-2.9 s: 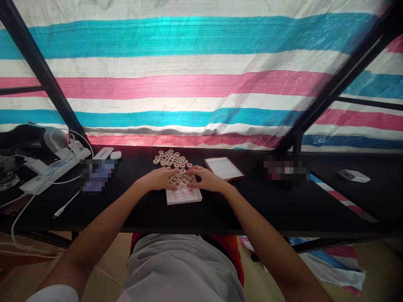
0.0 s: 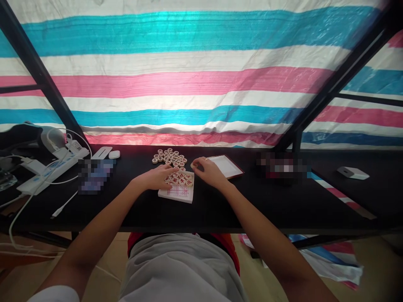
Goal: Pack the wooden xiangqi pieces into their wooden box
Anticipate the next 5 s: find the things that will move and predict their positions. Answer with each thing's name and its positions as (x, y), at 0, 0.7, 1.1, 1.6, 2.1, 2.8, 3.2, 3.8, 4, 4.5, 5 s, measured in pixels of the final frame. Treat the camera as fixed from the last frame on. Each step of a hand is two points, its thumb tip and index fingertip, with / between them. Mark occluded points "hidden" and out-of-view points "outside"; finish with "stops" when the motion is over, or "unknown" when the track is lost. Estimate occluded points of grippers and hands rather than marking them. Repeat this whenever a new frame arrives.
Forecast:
round wooden xiangqi piece: (193, 166) (178, 179) hidden hidden hidden hidden hidden hidden hidden hidden hidden
round wooden xiangqi piece: hidden hidden (183, 166) (192, 169) (183, 182) hidden hidden hidden hidden hidden hidden
round wooden xiangqi piece: hidden hidden hidden hidden hidden hidden (157, 167) (188, 190) (190, 191) (194, 194) hidden
left hand: (171, 187)/(181, 169) (178, 189)/(179, 170) (173, 190)/(179, 172) (175, 191)/(179, 170) (179, 184)/(179, 169) (165, 167)/(170, 163) (156, 168)/(160, 169) (188, 190)/(186, 192) (191, 193)/(191, 191) (199, 198)/(201, 196) (193, 189)/(194, 189)
right hand: (193, 168)/(192, 166) (181, 184)/(175, 185) (199, 173)/(183, 168) (194, 172)/(193, 172) (184, 190)/(184, 188) (190, 173)/(188, 174) stops

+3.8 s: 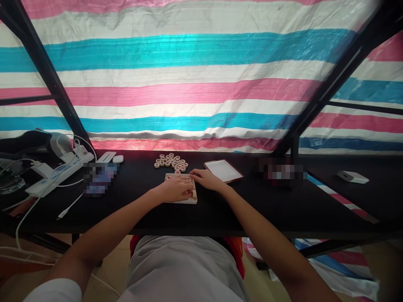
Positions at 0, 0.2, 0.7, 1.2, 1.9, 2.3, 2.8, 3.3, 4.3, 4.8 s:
round wooden xiangqi piece: hidden hidden hidden (158, 165) (158, 165) (158, 165) (158, 165) (158, 165) (159, 171) (172, 188)
left hand: (190, 193)/(188, 195) (193, 196)/(193, 194) (200, 200)/(203, 198) (195, 191)/(196, 192) (190, 200)/(195, 189) (180, 204)/(190, 179) (181, 201)/(187, 176) (179, 198)/(184, 175) (162, 175)/(159, 175) (175, 197)/(176, 196)
right hand: (191, 176)/(189, 177) (191, 175)/(189, 177) (191, 176)/(189, 178) (191, 176)/(189, 178) (191, 176)/(189, 179) (186, 190)/(181, 176) (191, 191)/(182, 176) (189, 196)/(182, 174) (196, 175)/(188, 175) (197, 175)/(189, 174)

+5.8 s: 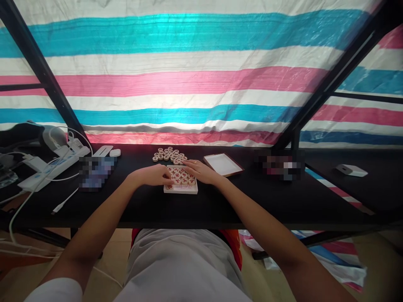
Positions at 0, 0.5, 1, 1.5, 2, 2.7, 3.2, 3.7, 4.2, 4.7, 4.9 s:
round wooden xiangqi piece: hidden hidden (191, 164) (188, 163) (184, 168) (187, 168) (179, 186) hidden hidden hidden hidden
round wooden xiangqi piece: hidden hidden hidden hidden hidden hidden hidden hidden (160, 164) (180, 182) hidden
left hand: (174, 183)/(168, 187) (175, 183)/(169, 188) (173, 174)/(173, 175) (174, 172)/(176, 169) (169, 172)/(172, 167) (168, 172)/(170, 171) (167, 173)/(169, 174) (168, 166)/(176, 160) (161, 168)/(160, 168) (187, 187)/(184, 187) (188, 189)/(187, 191)
right hand: (185, 168)/(180, 164) (187, 165)/(182, 160) (194, 165)/(190, 163) (196, 164)/(187, 164) (188, 164)/(181, 169) (189, 170)/(183, 167) (181, 189)/(177, 191) (195, 165)/(188, 165) (187, 180)/(185, 165) (189, 168)/(183, 164) (190, 168)/(184, 166)

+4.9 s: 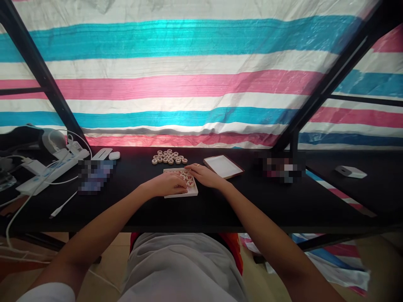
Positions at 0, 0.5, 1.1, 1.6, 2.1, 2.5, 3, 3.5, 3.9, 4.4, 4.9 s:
round wooden xiangqi piece: (184, 161) (184, 161) (184, 161) (184, 161) (185, 160) (188, 160) (194, 167) (191, 187) (192, 186) hidden hidden
round wooden xiangqi piece: (154, 162) (154, 162) (154, 162) (154, 162) (154, 162) (154, 162) (154, 162) (155, 162) (155, 162) (156, 165) (168, 172)
left hand: (187, 191)/(187, 193) (183, 182)/(185, 184) (184, 187)/(184, 189) (185, 191)/(187, 193) (184, 190)/(184, 192) (186, 190)/(187, 189) (191, 192)/(190, 190) (165, 164)/(164, 161) (157, 166)/(156, 161) (159, 168)/(160, 163) (171, 175)/(172, 173)
right hand: (190, 170)/(183, 168) (189, 172)/(184, 169) (189, 173)/(184, 169) (189, 173)/(184, 169) (188, 165)/(181, 161) (194, 165)/(185, 159) (196, 167)/(191, 165) (191, 191)/(189, 187) (188, 185)/(188, 185) (188, 181)/(186, 182) (190, 177)/(188, 179)

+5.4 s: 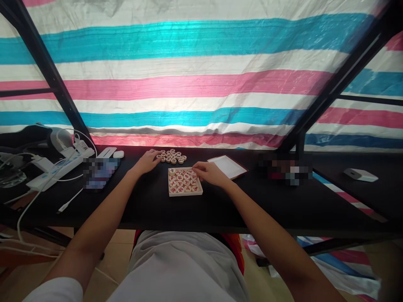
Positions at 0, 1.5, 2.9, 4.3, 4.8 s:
left hand: (163, 158)/(163, 154) (178, 173)/(179, 173) (180, 172)/(181, 175) (158, 165)/(167, 159) (164, 157)/(164, 158)

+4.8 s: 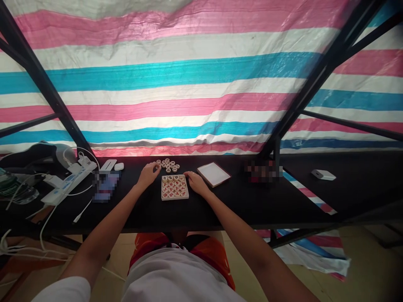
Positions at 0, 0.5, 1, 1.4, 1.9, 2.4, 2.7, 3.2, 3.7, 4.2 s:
round wooden xiangqi piece: (156, 168) (180, 176) hidden hidden hidden hidden hidden hidden hidden hidden
round wooden xiangqi piece: (168, 170) (168, 170) (169, 170) (156, 171) (165, 181) hidden hidden hidden hidden hidden
round wooden xiangqi piece: hidden hidden (175, 169) (175, 169) (175, 169) (175, 169) (175, 170) (190, 176) (174, 184) hidden
left hand: (162, 169)/(161, 169) (182, 177)/(182, 180) (164, 169)/(172, 170) (158, 173)/(160, 174) (164, 184)/(167, 183) (163, 184)/(167, 182) (163, 184)/(167, 185) (161, 182)/(164, 181) (166, 186)/(167, 181) (165, 185)/(166, 180)
right hand: (191, 178)/(183, 175) (190, 178)/(183, 175) (190, 177)/(183, 175) (190, 177)/(184, 175) (190, 177)/(184, 176) (192, 175)/(185, 172) (185, 173)/(173, 168) (191, 177)/(189, 175) (173, 188)/(171, 188) (179, 183)/(177, 175)

